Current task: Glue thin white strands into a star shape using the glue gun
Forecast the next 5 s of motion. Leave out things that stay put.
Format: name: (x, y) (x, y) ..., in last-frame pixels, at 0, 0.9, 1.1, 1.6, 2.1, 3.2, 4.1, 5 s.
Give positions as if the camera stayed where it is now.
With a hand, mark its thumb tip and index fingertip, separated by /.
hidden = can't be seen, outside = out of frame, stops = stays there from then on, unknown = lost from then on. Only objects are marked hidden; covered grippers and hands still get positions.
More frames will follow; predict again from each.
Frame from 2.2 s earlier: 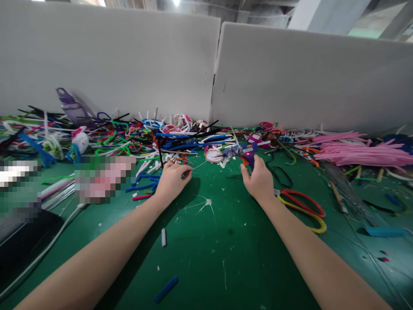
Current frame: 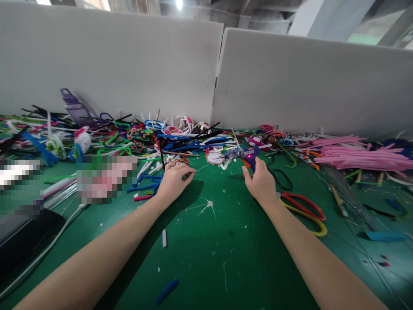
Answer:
blue hot glue gun: (245, 154) (277, 161) (277, 165) stops
thin white strand: (202, 168) (200, 162) (200, 162) (205, 189) (208, 195) (209, 195) (210, 195) (204, 198)
left hand: (192, 173)/(195, 174) (191, 170)/(193, 170) (191, 170)/(194, 170) (200, 182)/(203, 184) (204, 190)/(206, 191) (205, 190)/(208, 192) (204, 190)/(209, 191) (197, 172)/(209, 184)
right hand: (244, 167)/(254, 157) (269, 167)/(285, 168) (275, 164)/(287, 164) (250, 167)/(250, 160) (248, 169)/(247, 163) (250, 169)/(249, 163) (251, 168)/(248, 163) (246, 178)/(239, 173)

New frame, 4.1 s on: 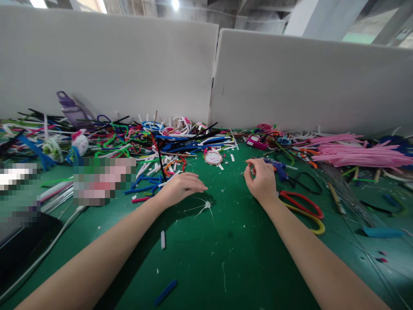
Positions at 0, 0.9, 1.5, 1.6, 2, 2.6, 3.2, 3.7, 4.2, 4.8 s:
left hand: (202, 190)/(207, 191) (194, 173)/(207, 184) (196, 174)/(207, 187) (196, 174)/(207, 187) (197, 174)/(207, 187) (199, 176)/(207, 191) (200, 177)/(206, 192) (201, 178)/(207, 193) (202, 179)/(208, 194) (198, 175)/(206, 187)
right hand: (248, 168)/(246, 163) (243, 178)/(237, 173) (216, 230)/(211, 222) (215, 230)/(209, 221) (214, 231)/(209, 221) (215, 231)/(210, 221) (216, 231)/(210, 220) (216, 231)/(210, 221) (218, 231)/(210, 221) (248, 200)/(238, 189)

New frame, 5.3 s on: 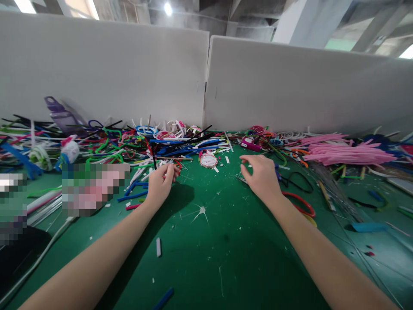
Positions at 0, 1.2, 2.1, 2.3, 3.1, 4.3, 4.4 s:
blue hot glue gun: (278, 171) (278, 171) (266, 152) (245, 152) (234, 159) stops
left hand: (173, 167)/(180, 174) (186, 176)/(189, 176) (184, 177)/(187, 178) (183, 178)/(186, 179) (185, 180)/(188, 181) stops
right hand: (243, 165)/(239, 159) (227, 161)/(229, 153) (261, 159)/(274, 160) (245, 163)/(257, 156) (238, 171)/(243, 158) stops

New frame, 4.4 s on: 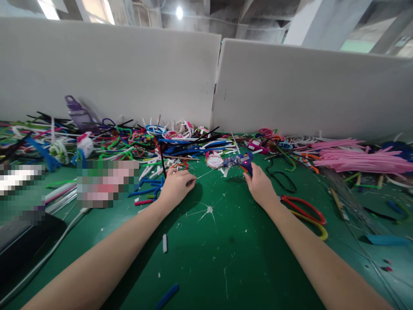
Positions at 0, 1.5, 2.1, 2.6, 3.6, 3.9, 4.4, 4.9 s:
blue hot glue gun: (240, 161) (241, 161) (271, 164) (275, 168) stops
thin white strand: (204, 174) (204, 173) (201, 171) (203, 170) (209, 234) (210, 233) stops
left hand: (193, 179)/(196, 182) (193, 178)/(195, 180) (192, 177)/(195, 178) (195, 178)/(197, 179) (204, 254)/(209, 260) (204, 255)/(208, 261) stops
right hand: (244, 174)/(249, 163) (245, 173)/(251, 162) (265, 167)/(280, 168) (242, 165)/(240, 168) (234, 192)/(230, 196) (235, 194)/(231, 197) (232, 199)/(228, 202) (232, 200)/(228, 202)

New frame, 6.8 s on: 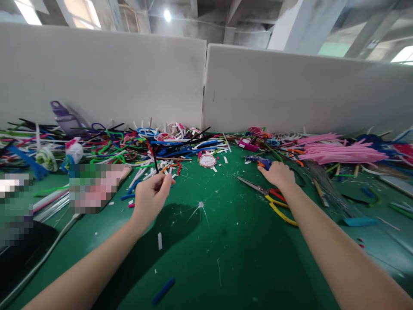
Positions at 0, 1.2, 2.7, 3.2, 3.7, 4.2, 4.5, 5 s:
blue hot glue gun: (261, 162) (238, 163) (232, 179) (233, 179) (233, 177) (236, 174) (236, 178) (232, 180)
left hand: (170, 177)/(172, 188) (172, 182)/(172, 192) (174, 185)/(175, 196) stops
right hand: (258, 166)/(273, 165) (237, 175)/(250, 157) (242, 186)/(250, 168) (243, 185)/(250, 168) (242, 185)/(250, 167) (245, 182)/(254, 164) (244, 184)/(252, 168) (242, 185)/(251, 169)

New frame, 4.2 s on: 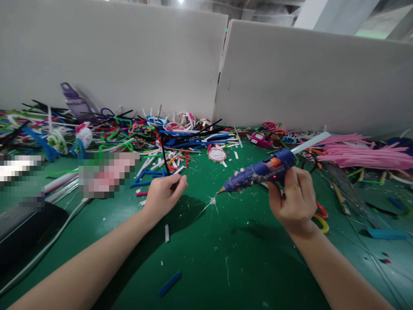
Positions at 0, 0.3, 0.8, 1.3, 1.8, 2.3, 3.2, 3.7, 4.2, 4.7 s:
blue hot glue gun: (259, 172) (260, 177) (256, 178) (258, 177) (257, 175) (256, 173) (254, 173) (254, 174) (253, 177) (254, 179)
right hand: (266, 181)/(284, 162) (265, 184)/(282, 166) (263, 185)/(282, 167) (266, 183)/(284, 166) (266, 182)/(281, 165) (265, 182)/(280, 164) (264, 182)/(277, 164) (265, 182)/(275, 165) (264, 184)/(275, 167) (266, 184)/(275, 169)

